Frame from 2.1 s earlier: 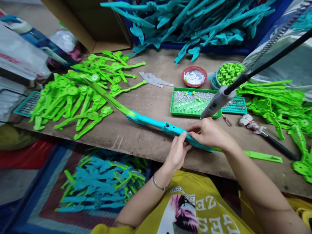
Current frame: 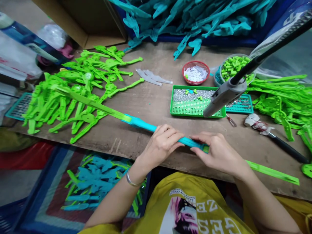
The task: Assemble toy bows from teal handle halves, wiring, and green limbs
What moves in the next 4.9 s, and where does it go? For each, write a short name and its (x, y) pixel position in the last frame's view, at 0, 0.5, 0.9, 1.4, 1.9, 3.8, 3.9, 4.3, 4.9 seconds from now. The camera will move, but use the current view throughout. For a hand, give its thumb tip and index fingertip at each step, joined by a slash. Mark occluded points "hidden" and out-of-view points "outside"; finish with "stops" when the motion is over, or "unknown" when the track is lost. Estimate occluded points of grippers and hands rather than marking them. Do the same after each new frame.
teal toy bow with green limbs: (168, 135) (170, 135) (172, 135) (175, 131) (181, 134) (184, 137) stops
gray electric screwdriver: (224, 97) (224, 97) (224, 97) (224, 97) (224, 97) (254, 143) (244, 139) (238, 134) (228, 103)
left hand: (184, 144)/(184, 137) (183, 143)/(184, 138) (189, 144)/(189, 137) (191, 142)/(193, 133) (182, 147)/(182, 127) (188, 147)/(185, 129) (188, 147)/(185, 129) (189, 149)/(185, 129) (154, 144)/(136, 126)
right hand: (193, 147)/(187, 141) (190, 145)/(188, 142) (194, 147)/(193, 144) (194, 143)/(193, 140) (203, 138)/(205, 139) (214, 139)/(212, 133) (209, 139)/(212, 137) (208, 143)/(209, 135) (224, 141)/(244, 133)

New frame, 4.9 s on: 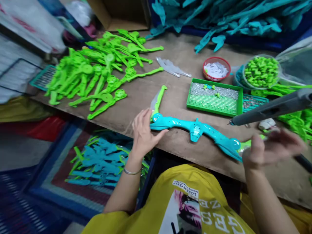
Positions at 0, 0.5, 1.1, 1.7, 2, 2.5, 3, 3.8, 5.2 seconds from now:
teal toy bow with green limbs: (196, 129) (193, 128) (196, 140) (211, 141) (214, 135) (211, 127) (214, 125) (210, 136) (205, 140)
left hand: (168, 131)/(156, 110) (152, 129)/(149, 126) (168, 138)/(169, 135) (171, 125)/(171, 125) (171, 117)/(171, 117) (166, 123)/(149, 108) (174, 112)/(175, 106) (178, 127)/(179, 119) (179, 140)/(182, 127)
right hand: (244, 134)/(268, 128) (175, 129)/(171, 120) (141, 124)/(145, 118) (222, 162)/(229, 149) (252, 169)/(256, 161) (257, 155)/(265, 149) (259, 155)/(266, 146) (247, 167)/(257, 159) unknown

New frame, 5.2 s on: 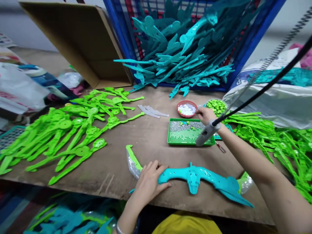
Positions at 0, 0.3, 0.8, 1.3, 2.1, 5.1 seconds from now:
teal toy bow with green limbs: (193, 177) (193, 176) (193, 176) (194, 173) (200, 179) hidden
left hand: (167, 183)/(168, 167) (166, 183)/(168, 167) (167, 183)/(168, 167) (168, 181)/(168, 166) (177, 185)/(175, 170) unknown

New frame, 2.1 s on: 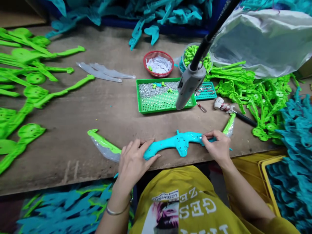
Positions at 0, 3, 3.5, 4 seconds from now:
right hand: (204, 135)/(205, 138) outside outside (283, 143)/outside

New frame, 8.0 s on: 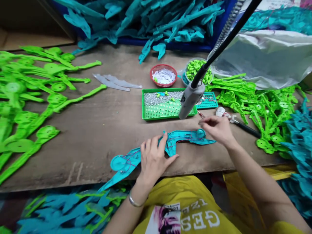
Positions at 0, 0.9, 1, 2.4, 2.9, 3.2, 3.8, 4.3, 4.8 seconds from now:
teal handle half with wiring: (170, 142) (175, 145) (175, 144) (173, 146) (168, 144) (166, 141) (166, 141) (167, 141) (164, 140)
left hand: (174, 152)/(166, 134) (175, 154)/(169, 137) (175, 154)/(169, 137) (177, 156)/(168, 138) (173, 154)/(163, 137) (172, 153)/(162, 136) (160, 153)/(145, 134) (127, 162)/(121, 155) (136, 161)/(105, 149)
right hand: (201, 122)/(199, 121) (191, 143)/(184, 135) (194, 137)/(187, 131) (190, 137)/(187, 137) (194, 143)/(190, 135) (202, 138)/(202, 132) (193, 159)/(191, 156) (192, 152)/(193, 150) (141, 146)/(140, 147)

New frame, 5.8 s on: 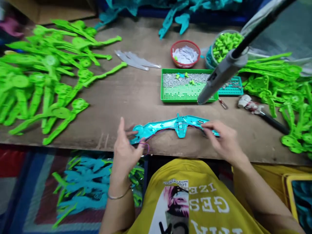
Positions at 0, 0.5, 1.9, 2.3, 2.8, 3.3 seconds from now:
left hand: (146, 139)/(124, 118) (188, 148)/(189, 145) (206, 146)/(201, 147) (197, 160)/(195, 157) (141, 147)/(131, 147) (147, 144)/(143, 133)
right hand: (205, 131)/(201, 129) (216, 143)/(214, 143) (206, 147)/(207, 142) (207, 140)/(208, 138) (154, 125)/(151, 128) (174, 125)/(171, 119)

